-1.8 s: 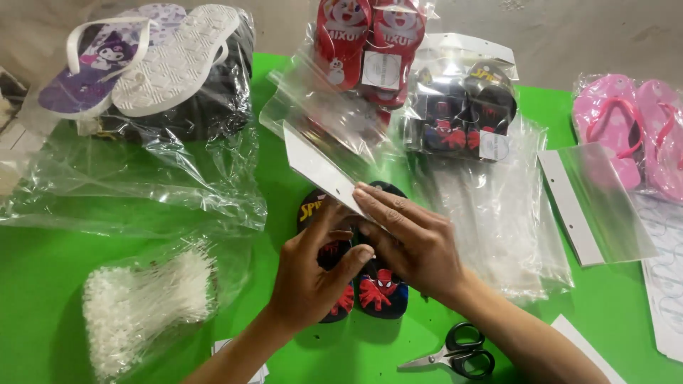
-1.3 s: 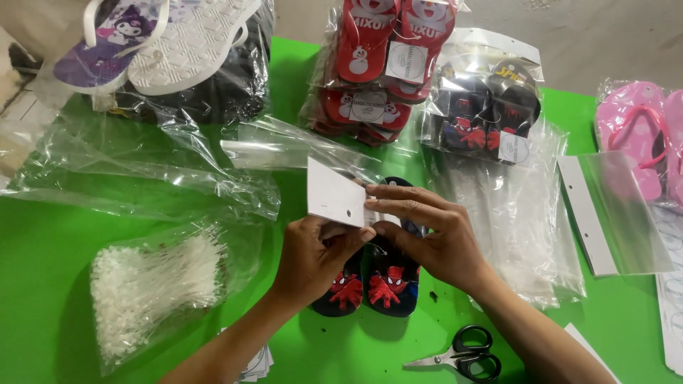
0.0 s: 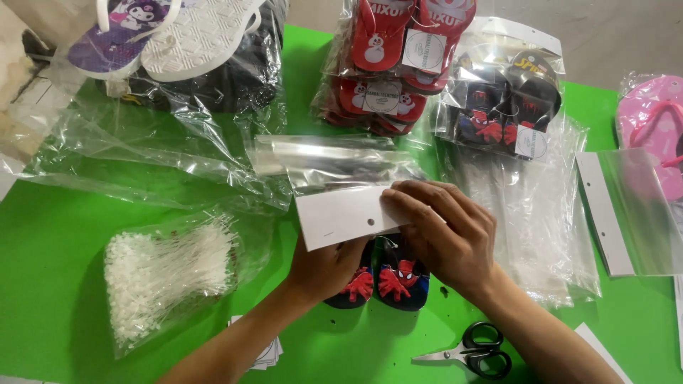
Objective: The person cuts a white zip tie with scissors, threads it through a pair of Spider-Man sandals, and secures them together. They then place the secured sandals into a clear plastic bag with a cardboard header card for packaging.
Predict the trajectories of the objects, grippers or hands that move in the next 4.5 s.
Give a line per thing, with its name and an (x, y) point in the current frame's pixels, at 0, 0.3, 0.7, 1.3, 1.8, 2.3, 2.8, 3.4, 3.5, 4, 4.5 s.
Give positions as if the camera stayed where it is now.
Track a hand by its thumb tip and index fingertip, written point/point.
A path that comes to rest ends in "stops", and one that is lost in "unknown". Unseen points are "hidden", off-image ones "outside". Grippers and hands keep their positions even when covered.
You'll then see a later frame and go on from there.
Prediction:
clear plastic bag with white header card: (336, 187) (369, 163) (322, 151) (294, 130) (316, 120) (345, 203) (340, 218) (343, 210) (340, 210) (345, 212) (351, 201)
pair of black Spider-Man sandals: (377, 251) (377, 251) (377, 251) (380, 239) (403, 302) (494, 279) (451, 274) (406, 261) (402, 255) (396, 254) (405, 229)
left hand: (375, 220)/(370, 234) (358, 221)/(346, 194) (313, 189)/(331, 177) (286, 176)/(294, 205) (293, 114)/(305, 55) (373, 178)/(369, 195) (398, 200)/(389, 214) (390, 212)/(390, 210) (397, 222)/(392, 207) (370, 268)/(367, 222) (355, 237)/(362, 196)
right hand: (404, 208)/(385, 197) (471, 151)/(469, 137) (428, 221)/(435, 185) (381, 219)/(378, 226) (424, 281)/(417, 270) (514, 281)/(506, 242) (441, 263)/(434, 238) (403, 246)/(399, 233) (438, 240)/(438, 220) (441, 284)/(439, 211) (488, 232)/(473, 191)

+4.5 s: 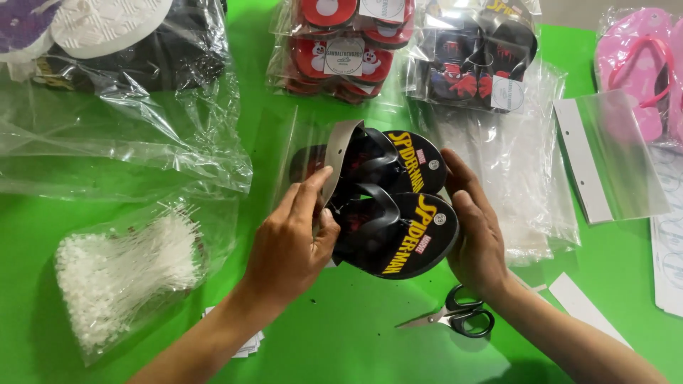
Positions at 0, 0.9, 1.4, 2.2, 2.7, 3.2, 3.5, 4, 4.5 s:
clear plastic bag with white header card: (315, 176) (324, 180) (342, 202) (365, 168) (355, 180) (343, 171) (334, 175) (332, 157) (338, 183)
pair of black Spider-Man sandals: (376, 201) (386, 162) (409, 139) (461, 122) (453, 135) (466, 172) (462, 182) (452, 174) (443, 166)
left hand: (324, 214)/(326, 170) (357, 210)/(343, 167) (369, 171)/(382, 161) (401, 156)/(407, 154) (402, 179)/(410, 173) (412, 198)/(437, 199) (405, 204)/(430, 213) (390, 196)/(405, 202) (393, 201)/(403, 201)
right hand: (461, 194)/(445, 152) (446, 170)/(403, 88) (477, 112)/(449, 77) outside/(469, 75) (490, 153)/(466, 95) (493, 126)/(457, 96) (500, 132)/(474, 103) (491, 156)/(475, 128) (560, 145)/(535, 105)

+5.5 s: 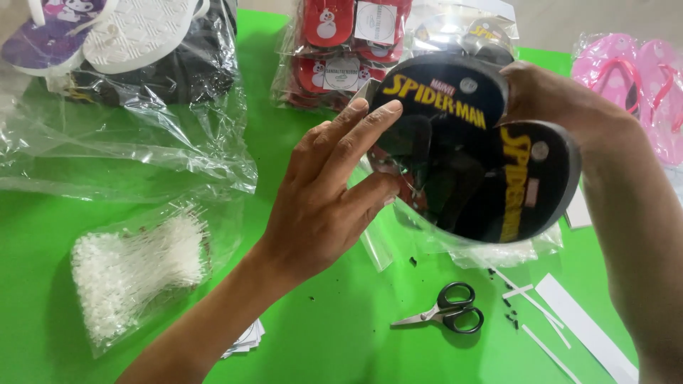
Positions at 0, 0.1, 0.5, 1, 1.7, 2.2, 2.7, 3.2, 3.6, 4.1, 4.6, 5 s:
clear plastic bag with white header card: (400, 197) (396, 203) (406, 229) (410, 167) (381, 209) (389, 205) (402, 213) (407, 196) (424, 170) (411, 160) (401, 170) (390, 154)
pair of black Spider-Man sandals: (464, 149) (468, 160) (469, 192) (414, 90) (393, 133) (423, 134) (455, 130) (412, 207) (402, 221) (396, 206) (381, 210) (376, 200)
left hand: (393, 180)/(387, 189) (405, 184)/(396, 186) (419, 197)/(397, 213) (373, 108)/(369, 117) (336, 205)/(315, 136) (314, 172)/(326, 124) (313, 148)/(351, 87) (312, 116)/(339, 122) (320, 70)/(354, 68) (358, 183)/(373, 162) (380, 195)/(354, 153) (370, 174)/(298, 100)
right hand: (475, 128)/(457, 120) (476, 128)/(459, 130) (461, 174)/(449, 165) (469, 153)/(506, 26) (429, 177)/(477, 125) (482, 175)/(486, 156) (543, 194)/(546, 166) (555, 189)/(559, 162) (599, 148)/(614, 129) (531, 210)/(667, 60) (463, 221)/(471, 226) (423, 171)/(427, 165)

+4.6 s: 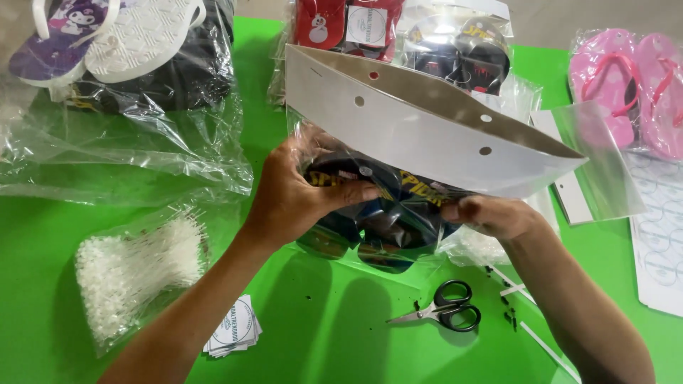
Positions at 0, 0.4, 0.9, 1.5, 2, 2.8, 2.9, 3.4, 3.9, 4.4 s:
clear plastic bag with white header card: (395, 171) (381, 155) (350, 134) (358, 151) (355, 157) (373, 175) (374, 179) (363, 166) (363, 166) (371, 165)
pair of black Spider-Man sandals: (376, 211) (368, 201) (354, 176) (356, 191) (358, 200) (368, 217) (365, 223) (366, 204) stops
left hand: (371, 196)/(346, 156) (359, 175)/(289, 105) (323, 154)/(301, 137) (335, 173)/(354, 154) (345, 171)/(361, 164) (332, 169)/(340, 172) (336, 171)/(346, 169) (340, 160)/(322, 188) (345, 175)/(343, 182) (357, 159)/(344, 176)
right hand: (459, 220)/(467, 226) (416, 172)/(421, 166) (393, 162)/(420, 99) (385, 163)/(458, 79) (383, 177)/(446, 83) (412, 165)/(409, 157) (418, 165)/(408, 157) (385, 172)/(452, 91) (384, 172)/(469, 88) (432, 142)/(453, 105)

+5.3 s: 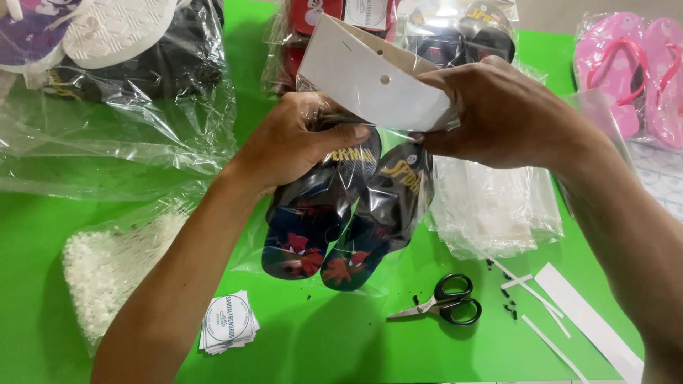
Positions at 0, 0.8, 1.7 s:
clear plastic bag with white header card: (357, 165) (365, 212) (343, 205)
pair of black Spider-Man sandals: (350, 205) (345, 230) (317, 218)
left hand: (365, 133)/(370, 115) (336, 240)/(332, 190) (372, 294)/(396, 275)
right hand: (422, 142)/(404, 112) (425, 189)/(413, 168) (379, 222)/(366, 202)

